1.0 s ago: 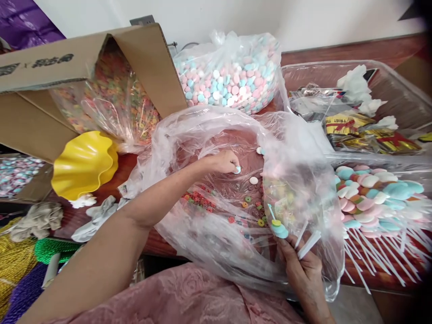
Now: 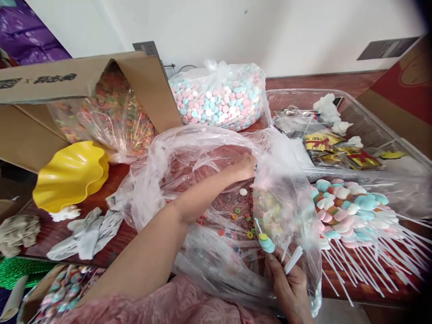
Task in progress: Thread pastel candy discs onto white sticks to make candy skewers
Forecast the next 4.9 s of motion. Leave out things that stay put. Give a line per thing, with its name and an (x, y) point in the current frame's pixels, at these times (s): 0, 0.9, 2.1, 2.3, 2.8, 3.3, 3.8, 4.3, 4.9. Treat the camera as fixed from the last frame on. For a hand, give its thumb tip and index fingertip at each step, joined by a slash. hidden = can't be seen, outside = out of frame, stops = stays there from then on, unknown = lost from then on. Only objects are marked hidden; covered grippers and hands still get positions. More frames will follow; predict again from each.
candy skewer on white stick: (267, 243) (228, 242) (233, 245) (239, 246) (257, 245) (271, 244) (264, 250) (239, 257) (237, 252)
bunch of white sticks: (293, 260) (244, 258) (253, 259) (255, 263) (275, 260) (293, 258) (288, 273) (256, 273) (257, 270)
pale blue-white candy disc: (255, 167) (192, 219) (214, 224) (226, 224) (248, 228) (266, 231) (256, 236) (231, 242) (233, 235)
small green candy ring: hidden hidden hidden hidden hidden hidden (240, 210) (219, 235) (220, 232)
left hand: (254, 172)/(255, 171) (194, 225)/(195, 209) (217, 231)/(221, 219) (227, 229)/(231, 219) (239, 204)/(249, 206) (238, 209)/(235, 214) (243, 220)/(247, 207) (221, 241)/(225, 235) (219, 228)/(219, 210)
right hand: (268, 257)/(264, 259) (233, 260)/(228, 254) (241, 264)/(231, 259) (249, 266)/(239, 257) unknown

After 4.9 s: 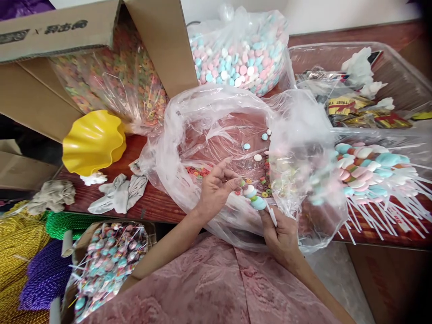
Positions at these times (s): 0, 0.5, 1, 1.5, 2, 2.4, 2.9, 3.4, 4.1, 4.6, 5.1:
candy skewer on white stick: (257, 202) (260, 202) (274, 200) (274, 203) (277, 204) (276, 204) (275, 204) (273, 204) (242, 200) (240, 201) (240, 196)
bunch of white sticks: (273, 217) (277, 216) (295, 213) (293, 216) (298, 218) (296, 216) (295, 217) (289, 216) (263, 212) (258, 212) (263, 210)
small blue candy disc: (246, 146) (246, 146) (251, 146) (236, 152) hidden hidden hidden hidden hidden hidden hidden
pale blue-white candy disc: (250, 192) (256, 197) (270, 192) (269, 196) (271, 195) (271, 196) (270, 196) (268, 196) (238, 191) (237, 192) (235, 189)
white candy disc: (258, 157) (258, 157) (258, 157) (258, 157) (259, 155) (236, 153) (235, 155) (240, 162) (218, 179) (218, 180) (224, 183)
small green candy ring: (242, 184) (251, 191) (266, 186) (264, 190) (268, 190) (267, 190) (265, 190) (263, 190) (232, 185) (231, 186) hidden
left hand: (242, 180)/(241, 166) (260, 194)/(259, 197) (248, 147)/(249, 151) (232, 151)/(235, 155) (257, 155)/(258, 159) (233, 149)/(233, 154) (236, 158)/(235, 161) (238, 162)/(243, 165) (222, 184)/(216, 171) (223, 187)/(215, 174) (224, 188)/(224, 186)
right hand: (264, 216)/(255, 212) (263, 216)/(255, 212) (276, 211)/(272, 218) (276, 214)/(270, 218) (279, 215)/(278, 225) (277, 215)/(274, 220) (277, 215)/(272, 220) (277, 216)/(271, 220) (253, 214)/(250, 218) (250, 213)/(246, 215) (248, 210)/(246, 218)

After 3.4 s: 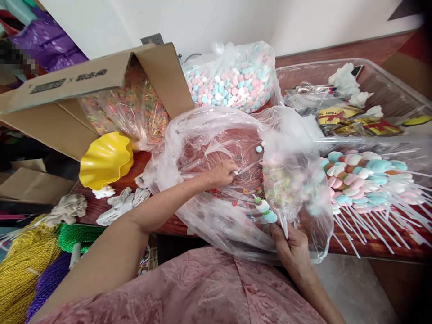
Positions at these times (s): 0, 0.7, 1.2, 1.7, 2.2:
candy skewer on white stick: (268, 214) (232, 210) (231, 211) (231, 206) (228, 206)
bunch of white sticks: (284, 226) (254, 222) (250, 222) (254, 219) (233, 223)
pale blue-white candy disc: (263, 206) (231, 202) (230, 202) (228, 200) (224, 201)
white candy disc: (235, 173) (207, 190) (208, 191) (215, 193) (221, 193)
small green candy ring: (258, 200) (225, 196) (225, 197) hidden hidden
left hand: (233, 173)/(238, 176) (211, 195)/(207, 182) (213, 197)/(207, 185) (215, 199)/(215, 196) (215, 182)/(223, 189)
right hand: (271, 226)/(267, 231) (245, 224)/(243, 228) (242, 223)/(240, 226) (240, 220)/(239, 228) (243, 224)/(232, 219)

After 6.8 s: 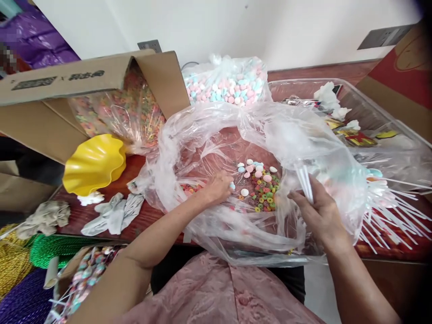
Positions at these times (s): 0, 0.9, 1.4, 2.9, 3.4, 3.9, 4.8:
bunch of white sticks: (305, 184) (321, 225) (187, 150) (334, 207) (274, 209) (271, 204) (266, 195)
large open clear plastic bag: (250, 183) (241, 186) (247, 184) (240, 189) stops
large blue candy disc: hidden hidden hidden hidden hidden (235, 177) (208, 213)
left hand: (229, 188)/(229, 190) (227, 191)/(229, 192) (225, 191)/(229, 191) (242, 162)/(243, 165) (239, 171)/(243, 170) (234, 176)/(244, 176) (211, 217)/(214, 209)
right hand: (293, 192)/(299, 173) (327, 229)/(308, 214) (198, 153)/(200, 156) (307, 211)/(298, 207) (290, 219)/(280, 212) unknown

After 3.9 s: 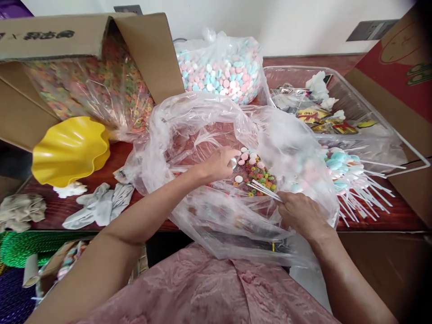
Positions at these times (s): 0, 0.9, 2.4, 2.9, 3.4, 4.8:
bunch of white sticks: (265, 189) (260, 181) (260, 179) (296, 193) (272, 191) (265, 199)
large blue candy disc: (232, 163) (206, 198) (210, 196) (227, 169) hidden (221, 191)
single white stick: hidden hidden hidden (272, 186) (258, 186) (248, 191)
left hand: (231, 162)/(240, 162) (210, 202)/(211, 195) (213, 197)/(214, 190) (233, 183)/(234, 184) (244, 180)/(245, 182) (220, 193)/(223, 193)

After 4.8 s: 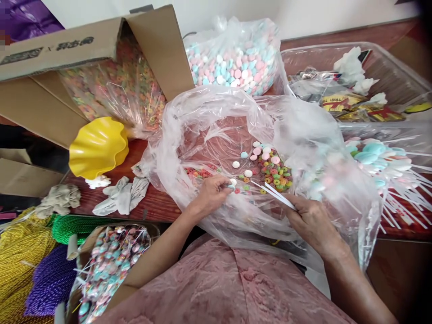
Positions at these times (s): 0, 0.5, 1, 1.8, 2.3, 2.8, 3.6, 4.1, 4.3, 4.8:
bunch of white sticks: (278, 196) (273, 195) (269, 199) (258, 197) (252, 203) (251, 201) (255, 204) (249, 208) (248, 213) (300, 187)
large blue candy disc: (231, 186) (232, 182) (233, 177) (226, 172) (220, 171) (216, 172) (225, 174) (232, 181) (233, 181) (285, 184)
single white stick: (260, 187) (254, 185) (251, 189) (245, 185) (238, 191) (236, 191) (241, 190) (244, 195) (240, 197) (280, 176)
left hand: (230, 189)/(232, 188) (231, 182)/(237, 184) (234, 178)/(236, 174) (232, 180)/(225, 169) (222, 172)/(219, 167) (225, 174)/(221, 166) (225, 174)/(225, 168) (236, 187)/(237, 178) (236, 187)/(236, 177) (242, 184)/(250, 179)
right hand: (283, 204)/(272, 200) (274, 202)/(263, 199) (269, 204)/(257, 202) (269, 207)/(254, 198) (249, 207)/(240, 207) (246, 206)/(237, 205) (252, 208)/(238, 200) (260, 217)/(245, 199) (253, 218)/(238, 202) (281, 194)/(280, 205)

